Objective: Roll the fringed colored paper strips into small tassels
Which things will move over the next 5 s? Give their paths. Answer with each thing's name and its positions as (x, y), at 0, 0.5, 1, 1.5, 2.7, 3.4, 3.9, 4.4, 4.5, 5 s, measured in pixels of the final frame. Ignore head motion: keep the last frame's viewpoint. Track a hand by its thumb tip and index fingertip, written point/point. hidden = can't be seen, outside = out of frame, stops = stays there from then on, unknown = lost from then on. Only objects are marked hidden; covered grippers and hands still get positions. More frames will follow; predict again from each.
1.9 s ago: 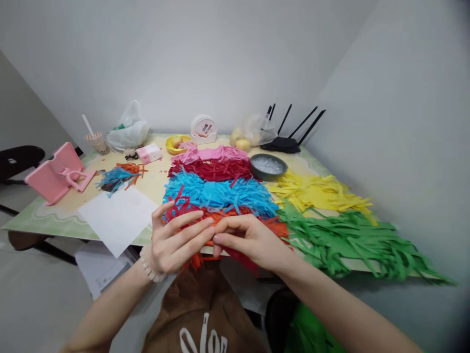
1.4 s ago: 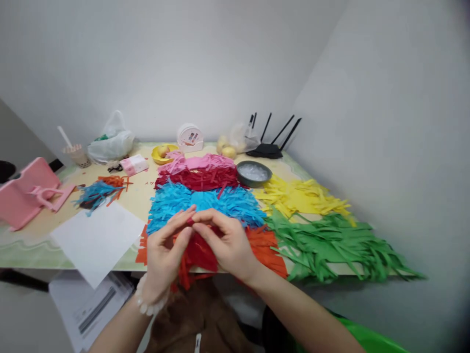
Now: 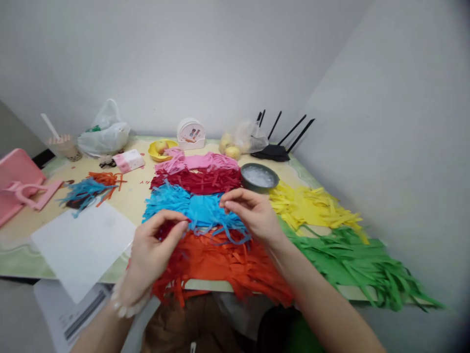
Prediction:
dark red fringed paper strip: (167, 245) (179, 310) (172, 300) (169, 316) (174, 315) (177, 321) (177, 318) (168, 314) (149, 289) (73, 205)
small clear plastic ring: (222, 204) (197, 267) (191, 273) (192, 276) (188, 285) (191, 288) hidden hidden hidden hidden
left hand: (185, 223)/(185, 225) (189, 265)/(192, 268) (186, 277)/(188, 283) (183, 276)/(186, 280) (185, 286)/(186, 292) (186, 294)/(188, 293) (192, 297)/(191, 286) (162, 275)/(164, 270) (108, 254)/(114, 249) (110, 193)/(109, 195)
right hand: (222, 201)/(219, 200) (196, 266)/(196, 260) (194, 270)/(194, 271) (194, 271)/(187, 269) (189, 286)/(192, 284) (188, 292)/(188, 293) (191, 285)/(190, 294) (185, 266)/(188, 268) (193, 265)/(194, 253) (204, 214)/(202, 216)

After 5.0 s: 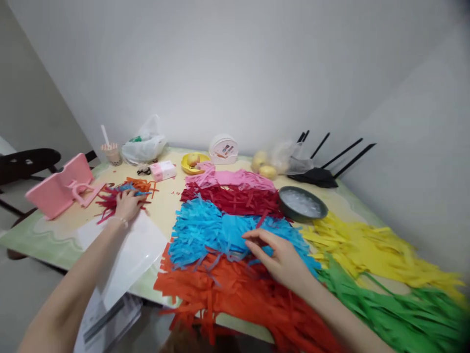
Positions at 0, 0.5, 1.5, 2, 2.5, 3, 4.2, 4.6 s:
pink fringed paper strip: hidden (233, 173) (235, 174) (225, 158) (188, 129) (232, 262) (259, 332) (261, 314)
left hand: (148, 198)/(147, 199) (235, 178)/(234, 174) (234, 174)/(231, 172) (218, 145)/(219, 146) (183, 122)/(182, 123) (223, 258)/(224, 261) (249, 340)/(223, 332) (244, 330)/(223, 318)
right hand: (248, 238)/(244, 239) (235, 181)/(236, 177) (240, 179)/(241, 176) (223, 183)/(224, 178) (239, 173)/(236, 163) (254, 255)/(239, 246) outside (283, 327)/(294, 340)

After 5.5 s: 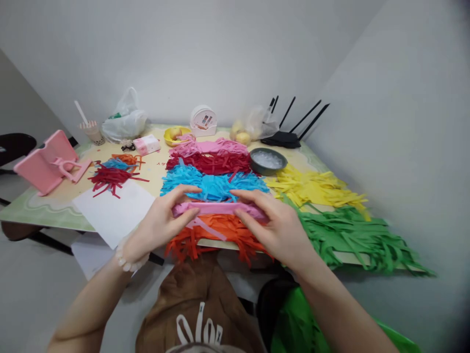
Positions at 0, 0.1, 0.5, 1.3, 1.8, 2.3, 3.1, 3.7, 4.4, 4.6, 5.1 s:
pink fringed paper strip: (217, 208) (217, 210) (216, 211) (215, 213) (213, 210) (213, 218) (215, 212) (198, 194) (191, 202) (195, 204) (211, 224)
small clear plastic ring: hidden hidden hidden hidden hidden hidden hidden hidden hidden (244, 156) (220, 201)
left hand: (200, 210)/(201, 201) (200, 209)/(200, 212) (198, 209)/(205, 208) (202, 215)/(202, 215) (199, 216)/(203, 215) (205, 218)/(216, 211) (210, 209)/(220, 207) (179, 172)/(182, 176) (187, 183)/(187, 185) (194, 186)/(195, 188) (218, 205)/(220, 207)
right hand: (237, 209)/(229, 200) (238, 209)/(233, 210) (240, 211)/(233, 209) (233, 215)/(229, 215) (232, 215)/(225, 215) (235, 222)/(215, 225) (217, 216)/(211, 216) (263, 145)/(259, 147) (257, 147)/(258, 147) (245, 156)/(242, 154) (220, 199)/(219, 198)

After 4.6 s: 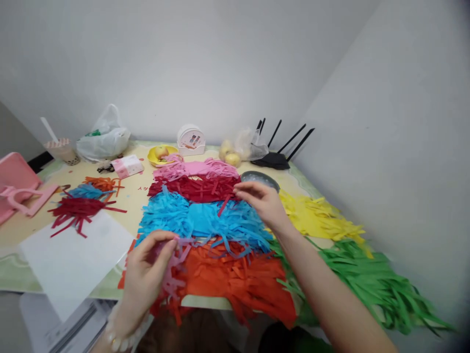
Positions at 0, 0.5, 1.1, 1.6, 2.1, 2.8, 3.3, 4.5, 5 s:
pink fringed paper strip: (173, 270) (190, 327) (174, 336) (177, 352) (176, 337) (186, 347) (183, 350) (70, 209) hidden
small clear plastic ring: (235, 190) (204, 277) (196, 310) (196, 306) (195, 299) (195, 292) hidden hidden hidden
left hand: (173, 241)/(174, 242) (202, 284)/(205, 284) (191, 305)/(195, 305) (191, 303)/(194, 306) (191, 301)/(194, 303) (189, 295)/(193, 293) (193, 296)/(195, 293) (105, 200)/(106, 198) unknown
right hand: (236, 191)/(233, 187) (205, 277)/(203, 271) (197, 310)/(198, 297) (195, 298)/(197, 299) (194, 304)/(196, 295) (194, 292)/(194, 291) (194, 287)/(194, 297) unknown

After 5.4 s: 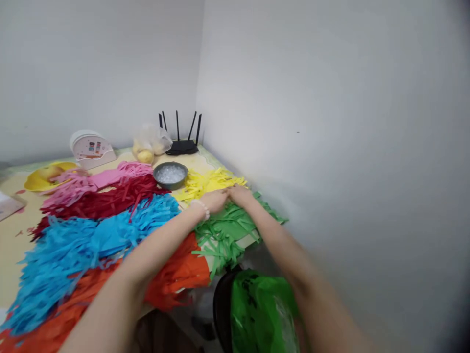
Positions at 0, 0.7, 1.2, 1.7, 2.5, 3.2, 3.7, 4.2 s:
yellow fringed paper strip: (217, 184) (224, 184) (222, 182) (219, 181) (120, 152) (55, 298) (49, 348) outside
left hand: (225, 204)/(228, 199) (225, 198)/(221, 192) (219, 192)/(215, 189) (214, 179)/(210, 178) (85, 146)/(89, 148) outside/(16, 322) outside outside
right hand: (225, 197)/(224, 192) (233, 189)/(234, 186) (234, 189)/(230, 187) (215, 199)/(215, 193) (198, 189)/(197, 181) (35, 315)/(67, 309) (99, 329)/outside outside

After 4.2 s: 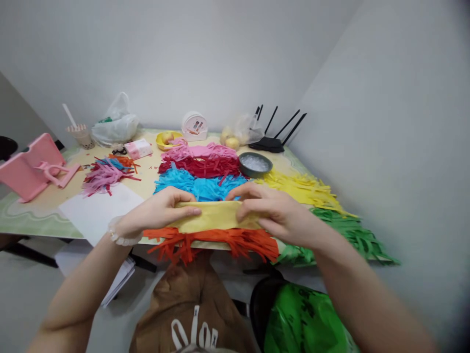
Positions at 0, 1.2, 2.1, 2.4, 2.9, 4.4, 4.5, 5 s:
yellow fringed paper strip: (217, 215) (212, 212) (214, 211) (209, 212) (210, 214) (209, 218) (208, 215) (198, 186)
left hand: (203, 213)/(189, 220) (192, 212)/(191, 227) (190, 212)/(198, 211) (191, 211)/(188, 219) (194, 212)/(191, 215) (195, 213)/(208, 211) (198, 210)/(209, 207) (179, 170)/(180, 171)
right hand: (254, 214)/(239, 220) (238, 214)/(234, 218) (236, 213)/(228, 211) (232, 217)/(225, 217) (229, 214)/(230, 217) (207, 219)/(203, 220) (209, 212)/(204, 214) (234, 160)/(229, 162)

